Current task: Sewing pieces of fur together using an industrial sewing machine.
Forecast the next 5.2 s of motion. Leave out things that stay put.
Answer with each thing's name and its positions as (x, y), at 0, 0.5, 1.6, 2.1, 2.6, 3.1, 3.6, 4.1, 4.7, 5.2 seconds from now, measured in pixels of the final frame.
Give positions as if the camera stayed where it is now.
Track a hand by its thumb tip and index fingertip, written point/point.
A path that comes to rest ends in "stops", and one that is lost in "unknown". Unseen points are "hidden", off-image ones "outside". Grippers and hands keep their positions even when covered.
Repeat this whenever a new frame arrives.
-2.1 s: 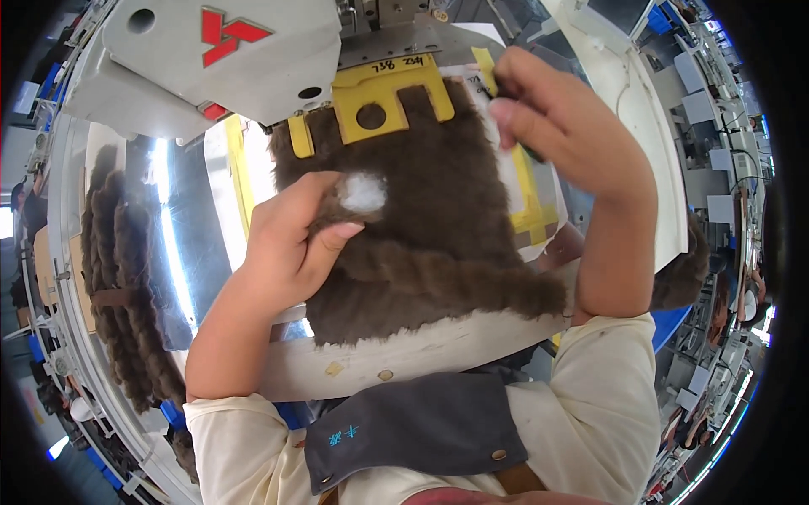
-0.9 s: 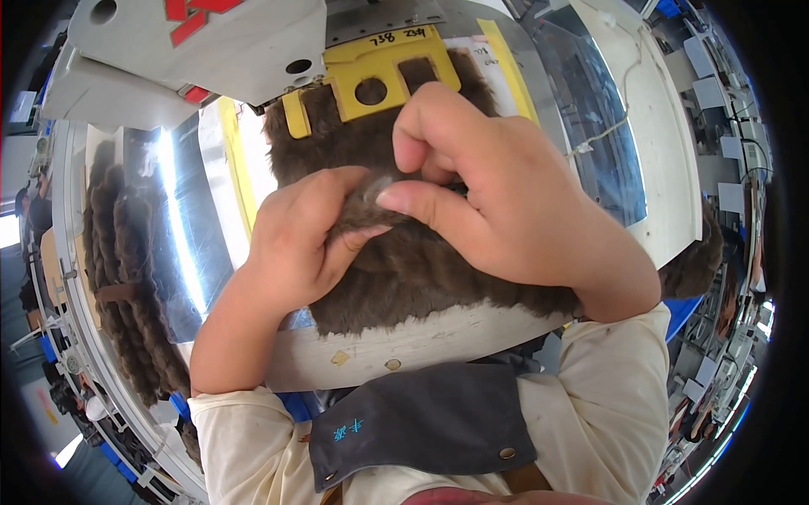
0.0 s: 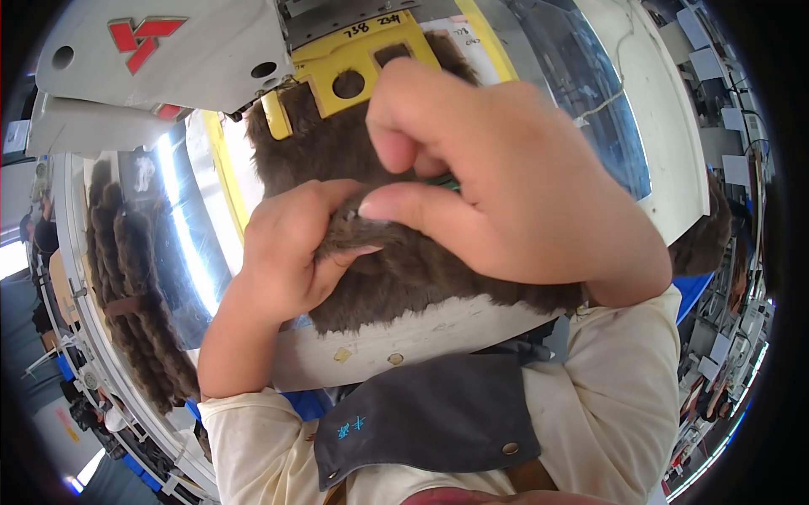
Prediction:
long brown fur strip: (423, 263) (418, 266) (401, 267) (407, 265) (406, 269) (421, 268) (414, 269) (409, 271) stops
green-handled snips: (432, 187) (429, 192) (409, 207) (414, 199) (428, 200) (467, 181) (452, 195) (439, 196) (430, 198) (452, 209)
right hand: (392, 203)/(417, 160) (394, 208)/(413, 168) (404, 226)/(414, 184) (411, 204)/(426, 158) (406, 212)/(428, 164) (397, 200)/(426, 131) (414, 214)/(456, 151) (403, 210)/(425, 163) (400, 214)/(410, 167) (425, 229)/(455, 186)

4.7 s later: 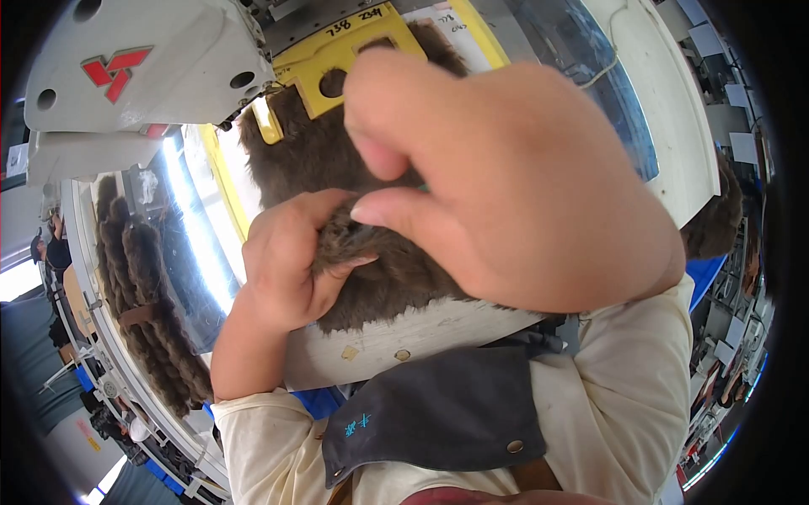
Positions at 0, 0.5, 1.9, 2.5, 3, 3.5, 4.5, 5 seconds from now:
long brown fur strip: (404, 266) (403, 267) (392, 282) (376, 264) (347, 253) (363, 289) (359, 239) (356, 234)
green-handled snips: (417, 194) (440, 205) (430, 221) (438, 50) stops
left hand: (380, 252)/(345, 201) (380, 255)/(344, 206) (379, 269)/(339, 217) (248, 186)/(255, 142) (279, 229)/(282, 168) (327, 241)/(339, 215) (309, 201)/(320, 160) (290, 172)/(294, 136)
right hand: (387, 213)/(386, 165) (412, 228)/(433, 182) (399, 255)/(415, 214) (385, 206)/(406, 150) (343, 258)/(370, 235) (351, 243)/(335, 181) (307, 108)/(320, 87) (303, 101)/(297, 75)

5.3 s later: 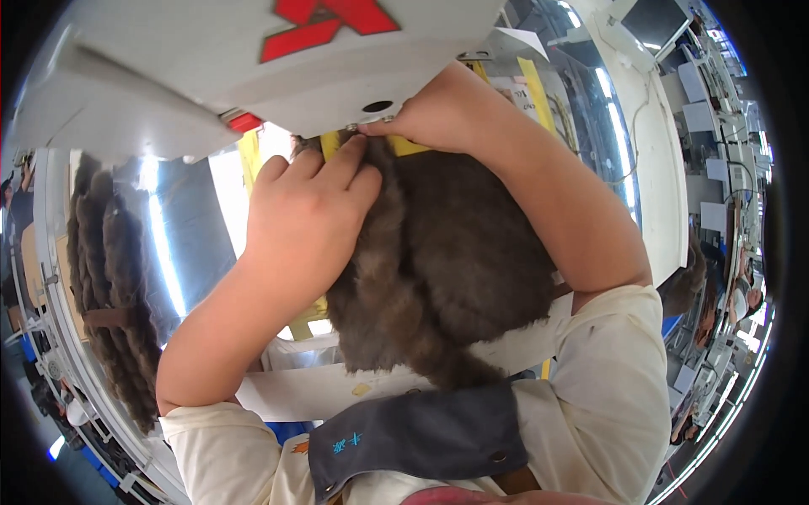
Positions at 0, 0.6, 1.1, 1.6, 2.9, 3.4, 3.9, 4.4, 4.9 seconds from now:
long brown fur strip: (387, 278) (387, 276) (391, 277) (389, 272) (400, 268) (414, 271) (414, 277) (412, 274) (416, 261)
left hand: (345, 198)/(353, 181) (346, 175)/(354, 160) (347, 176)/(355, 161) (347, 175)/(353, 157) (348, 183)/(360, 151) (356, 227)/(389, 167) (361, 252)/(403, 169) (355, 250)/(393, 164) (358, 226)/(386, 137)
right hand: (367, 127)/(365, 96) (380, 115)/(385, 99) (386, 103)/(391, 95) (402, 167)/(387, 150) (419, 158)/(404, 151) (423, 148)/(404, 136) (419, 147)/(419, 142) (415, 140)/(402, 133) (417, 106)/(390, 103)

